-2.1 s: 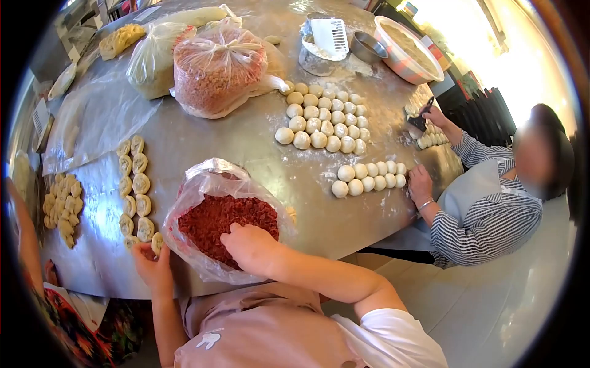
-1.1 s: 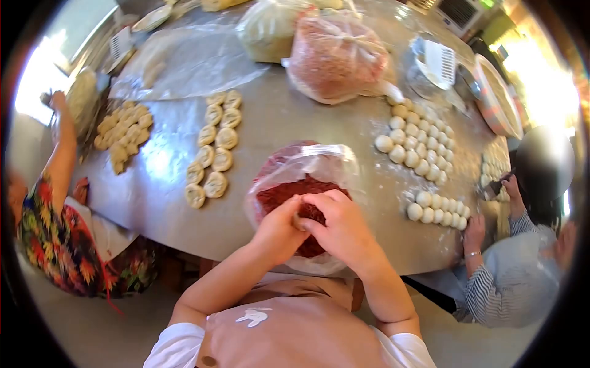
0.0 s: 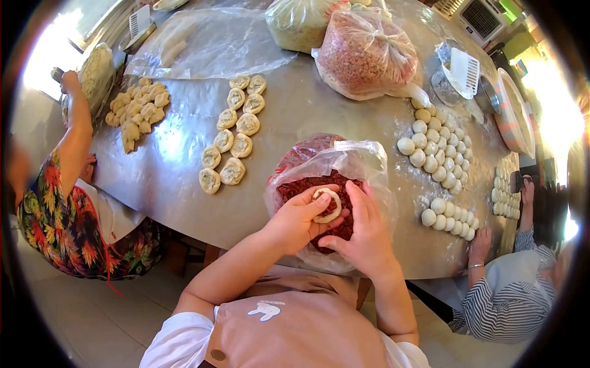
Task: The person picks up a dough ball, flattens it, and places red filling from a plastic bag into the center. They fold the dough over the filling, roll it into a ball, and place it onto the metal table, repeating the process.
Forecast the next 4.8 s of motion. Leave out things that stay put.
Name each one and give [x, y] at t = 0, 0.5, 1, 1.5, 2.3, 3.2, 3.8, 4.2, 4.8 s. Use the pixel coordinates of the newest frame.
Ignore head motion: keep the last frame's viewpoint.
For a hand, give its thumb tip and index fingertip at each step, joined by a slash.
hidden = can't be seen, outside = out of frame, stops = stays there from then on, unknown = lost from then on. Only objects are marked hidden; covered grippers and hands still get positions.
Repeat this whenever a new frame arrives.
dough ball: [325, 205] [335, 213] [341, 206] [330, 221] [341, 213] [311, 211] [338, 223] [466, 250] [469, 241]
left hand: [328, 193]/[339, 191] [344, 212]/[352, 206] [350, 210]/[362, 195] [336, 213]/[357, 187] [336, 194]/[350, 189] [324, 204]/[346, 193] [324, 211]/[350, 199] [354, 227]/[359, 197] [343, 223]/[352, 205]
right hand: [325, 235]/[351, 187] [338, 226]/[337, 200] [362, 198]/[351, 190] [344, 205]/[331, 182] [411, 227]/[361, 154] [341, 211]/[314, 205] [339, 222]/[333, 208] [470, 247]/[459, 248] [475, 234]/[461, 245]

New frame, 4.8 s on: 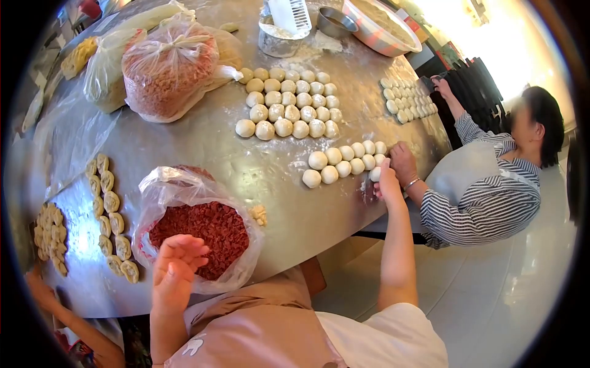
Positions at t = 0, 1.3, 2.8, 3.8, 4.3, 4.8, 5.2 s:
dough ball: [130, 271] [139, 279] [178, 245] [189, 258] [183, 237] [178, 266] [172, 270]
left hand: [169, 266]/[185, 237] [136, 279]/[133, 279] [177, 233]/[183, 223] [189, 238]/[198, 223] [170, 245]/[180, 213] [144, 294]/[150, 217] [168, 292]/[172, 227]
right hand: [383, 160]/[377, 177] [211, 257]/[207, 246] [188, 242]/[178, 227] [176, 268]/[179, 235] [191, 213]/[178, 202] [176, 237]/[177, 248] [154, 231]/[149, 158]

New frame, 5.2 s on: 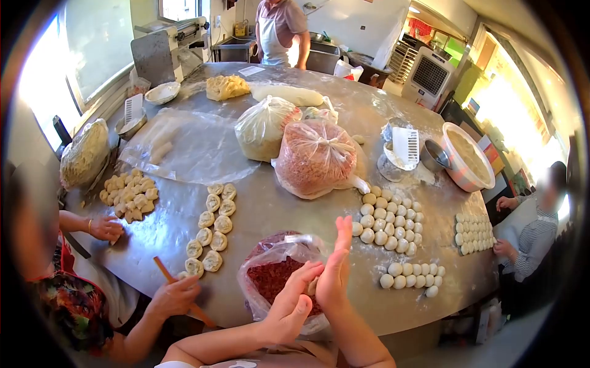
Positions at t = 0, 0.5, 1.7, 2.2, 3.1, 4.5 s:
dough ball: [313, 286] [273, 277] [276, 287] [368, 295] [424, 289] [415, 290]
left hand: [308, 296]/[318, 265] [247, 264]/[278, 272] [260, 263]/[283, 260] [293, 303]/[308, 262] [283, 287]/[290, 278] [258, 245]/[257, 239]
right hand: [331, 258]/[327, 221] [272, 290]/[282, 260] [286, 285]/[276, 278] [375, 293]/[365, 286] [431, 289]/[421, 291] [322, 252]/[320, 250]

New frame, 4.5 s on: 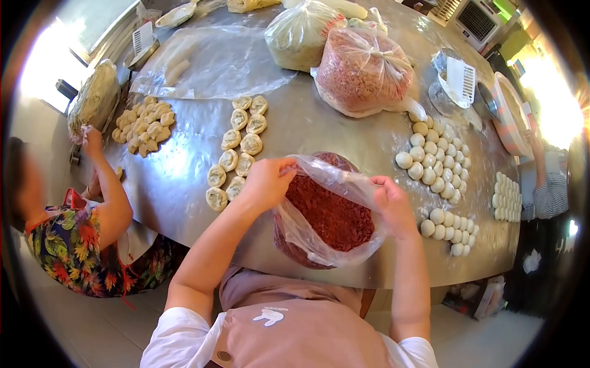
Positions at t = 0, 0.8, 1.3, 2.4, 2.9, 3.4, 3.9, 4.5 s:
plastic bag of red filling: [327, 210] [333, 197] [335, 181] [334, 184] [337, 192] [336, 193] [333, 187] [333, 187]
left hand: [295, 171]/[292, 163] [299, 155]/[308, 164] [287, 144]/[296, 150] [308, 226]/[307, 215] [302, 251]/[310, 246] [300, 215]/[290, 192] [293, 221]/[286, 201] [228, 232]/[225, 220]
right hand: [373, 186]/[369, 183] [391, 144]/[376, 162] [385, 153]/[377, 156] [354, 233]/[359, 234] [363, 242]/[360, 243] [368, 229]/[370, 224] [338, 213]/[348, 196] [337, 214]/[341, 199]

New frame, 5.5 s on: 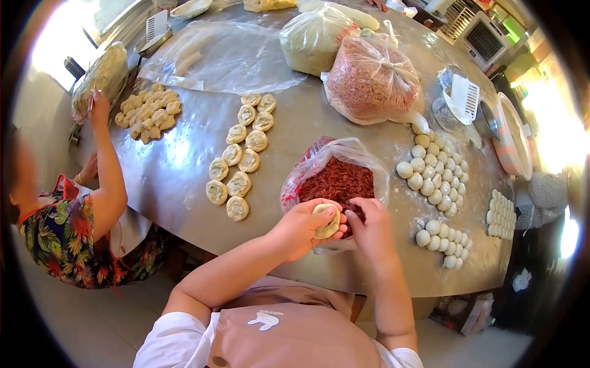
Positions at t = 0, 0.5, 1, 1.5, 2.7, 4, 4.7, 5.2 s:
dough ball: [325, 221] [339, 209] [332, 199] [345, 210] [354, 217] [336, 205] [331, 215] [376, 234]
left hand: [333, 207]/[339, 207] [337, 190]/[348, 187] [338, 189]/[340, 180] [346, 205]/[354, 199] [360, 213]/[367, 198] [307, 175]/[335, 160] [326, 193]/[351, 202] [351, 216]/[368, 199]
right hand: [350, 213]/[354, 201] [350, 214]/[352, 193] [361, 202]/[368, 179] [327, 230]/[356, 187] [372, 206]/[356, 183] [352, 202]/[339, 194] [349, 214]/[333, 199] [371, 234]/[378, 221]

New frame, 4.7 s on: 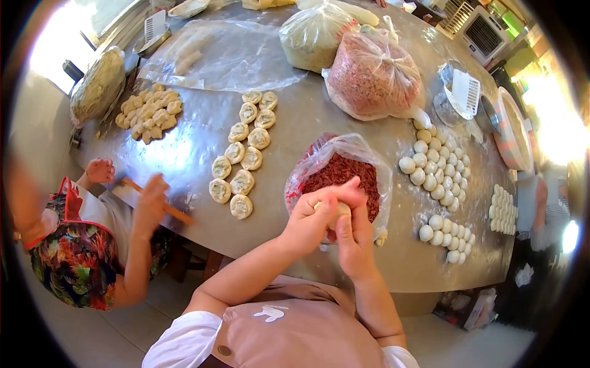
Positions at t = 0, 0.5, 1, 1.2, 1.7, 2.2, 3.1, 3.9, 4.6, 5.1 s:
dough ball: [336, 214] [380, 231] [446, 256] stops
dough ball: hidden [243, 218] [243, 218] [243, 218] [243, 218] [215, 215] [295, 225] [344, 203] [350, 209] [356, 216]
left hand: [331, 194]/[355, 201] [355, 216]/[371, 197] [348, 216]/[355, 209] [328, 214]/[337, 208] [279, 210]/[287, 208] [216, 220]/[204, 208] [301, 216]/[304, 205] [345, 190]/[356, 186] [351, 197]/[364, 193] [359, 206]/[367, 191]
right hand: [353, 213]/[338, 198] [375, 231]/[382, 218] [441, 256]/[453, 252] [441, 256]/[454, 250] [439, 256]/[453, 248] [344, 205]/[356, 178] [352, 216]/[354, 201] [352, 208]/[354, 189] [332, 228]/[358, 185] [371, 208]/[358, 198]

